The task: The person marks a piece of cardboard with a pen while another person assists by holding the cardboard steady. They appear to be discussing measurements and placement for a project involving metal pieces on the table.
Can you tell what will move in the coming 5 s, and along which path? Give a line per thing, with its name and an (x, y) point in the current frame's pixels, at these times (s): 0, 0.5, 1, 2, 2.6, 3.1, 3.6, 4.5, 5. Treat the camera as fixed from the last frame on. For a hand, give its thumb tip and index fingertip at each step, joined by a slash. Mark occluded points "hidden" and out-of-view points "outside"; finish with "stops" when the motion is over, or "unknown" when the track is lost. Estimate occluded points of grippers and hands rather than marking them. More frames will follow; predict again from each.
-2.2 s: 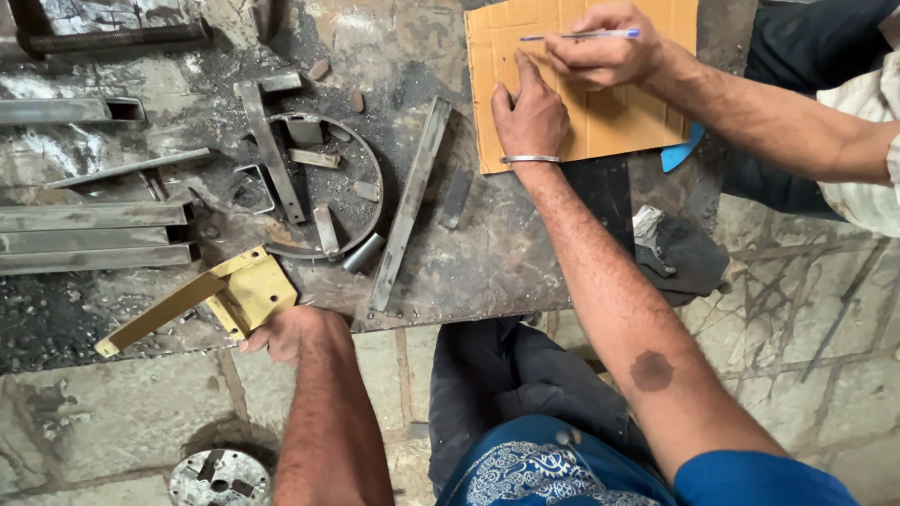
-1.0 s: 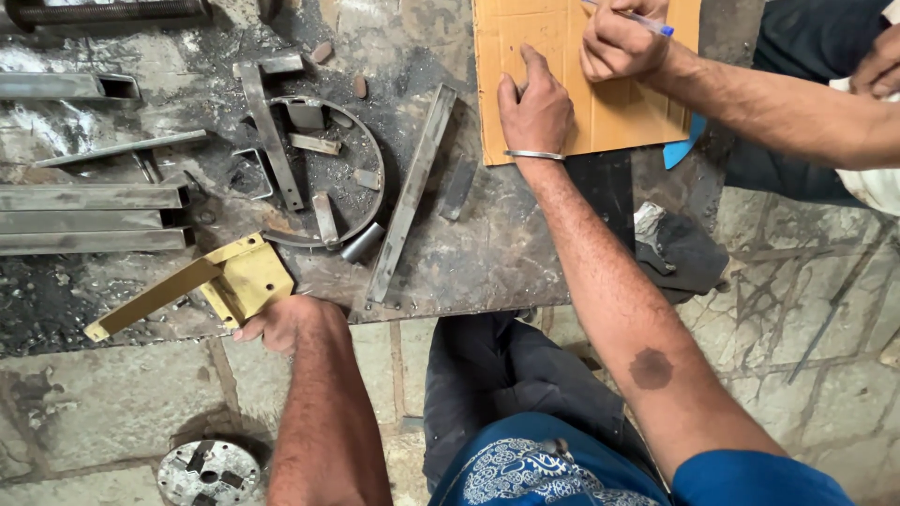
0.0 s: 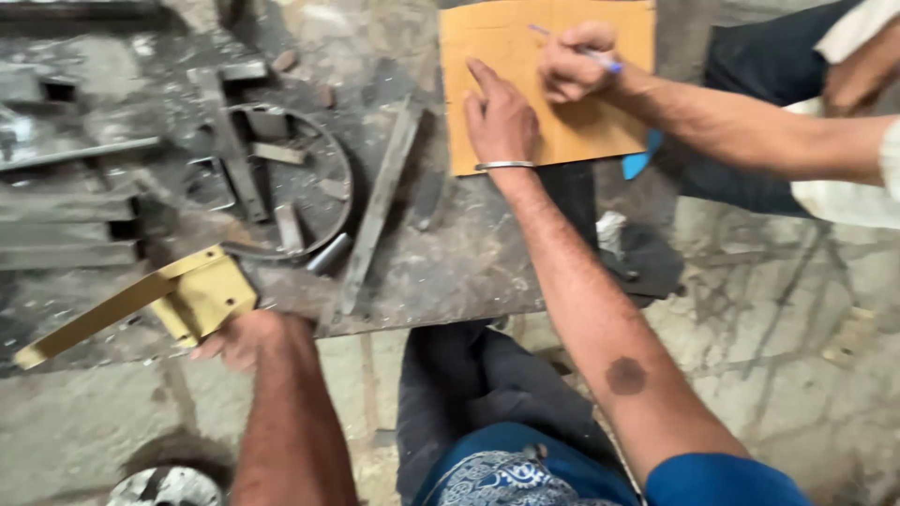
left hand: (246, 308)/(287, 301) (248, 248)/(286, 249) (220, 307)/(258, 309) (225, 311)/(247, 319) (226, 365)/(240, 372) (274, 330)/(278, 310) (250, 357)/(276, 334) (344, 395)/(341, 384) outside
right hand: (483, 94)/(504, 57) (504, 74)/(544, 27) (514, 65)/(559, 27) (529, 44)/(542, 37) (485, 63)/(488, 64) (537, 38)/(540, 27) (523, 238)/(536, 198) (574, 312)/(592, 276) (467, 342)/(484, 296)

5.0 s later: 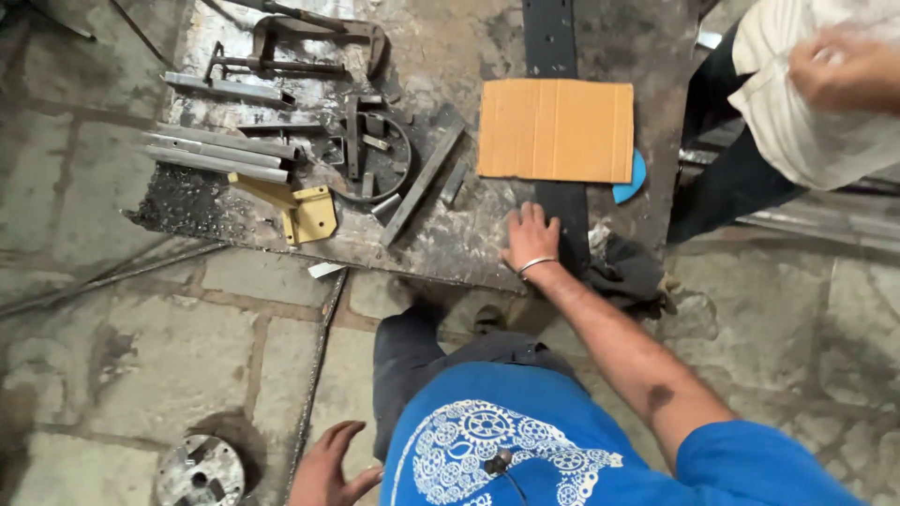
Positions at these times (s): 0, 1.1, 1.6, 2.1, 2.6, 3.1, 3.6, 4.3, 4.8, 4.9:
brown cardboard sheet: (555, 131) (555, 131) (555, 131) (555, 131) (555, 131) (555, 131) (555, 131) (555, 131) (555, 131) outside
left hand: (385, 468)/(366, 413) (282, 344)/(294, 291) (296, 331)/(309, 278) (346, 203)/(349, 170) (356, 179)/(360, 152) (414, 180)/(417, 151) (529, 182)/(522, 156) (531, 113)/(523, 87) (500, 25)/(492, 41) (516, 29)/(495, 42)
right hand: (504, 253)/(517, 210) (498, 255)/(513, 219) (488, 273)/(504, 238) (509, 259)/(535, 230) (499, 270)/(523, 243) (561, 239)/(593, 215) (658, 212)/(688, 201) (650, 195)/(687, 179) (600, 281)/(640, 276) (598, 299)/(639, 298)

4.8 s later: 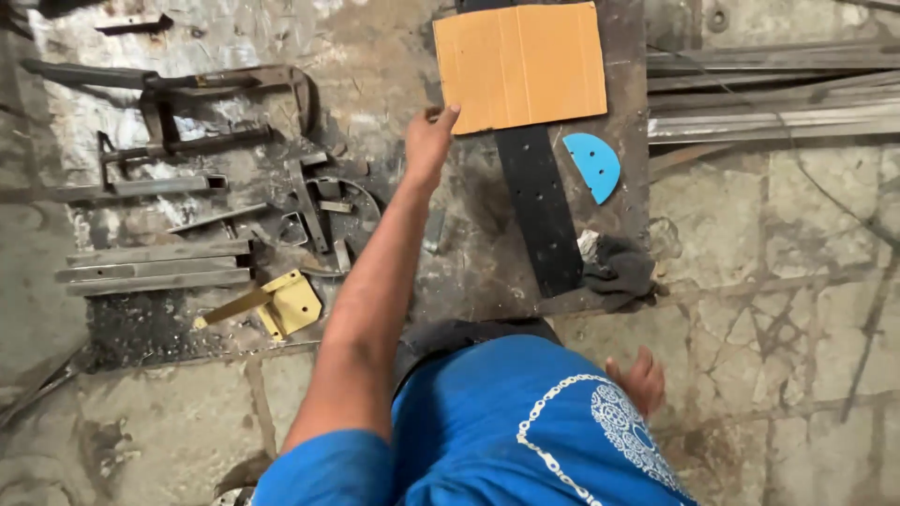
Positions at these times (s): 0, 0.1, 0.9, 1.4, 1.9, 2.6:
brown cardboard sheet: (520, 67) (515, 50) (523, 68) (569, 109) (562, 143) (504, 199)
left hand: (457, 104)/(443, 109) (469, 87)/(440, 95) (477, 102)/(459, 102) (466, 175)/(468, 167) (463, 208)/(465, 196) (457, 281)/(447, 258)
right hand: (609, 355)/(645, 344) (609, 372)/(646, 363) (610, 373)/(647, 368) (617, 362)/(652, 355) (610, 353)/(643, 341) (625, 343)/(656, 327)

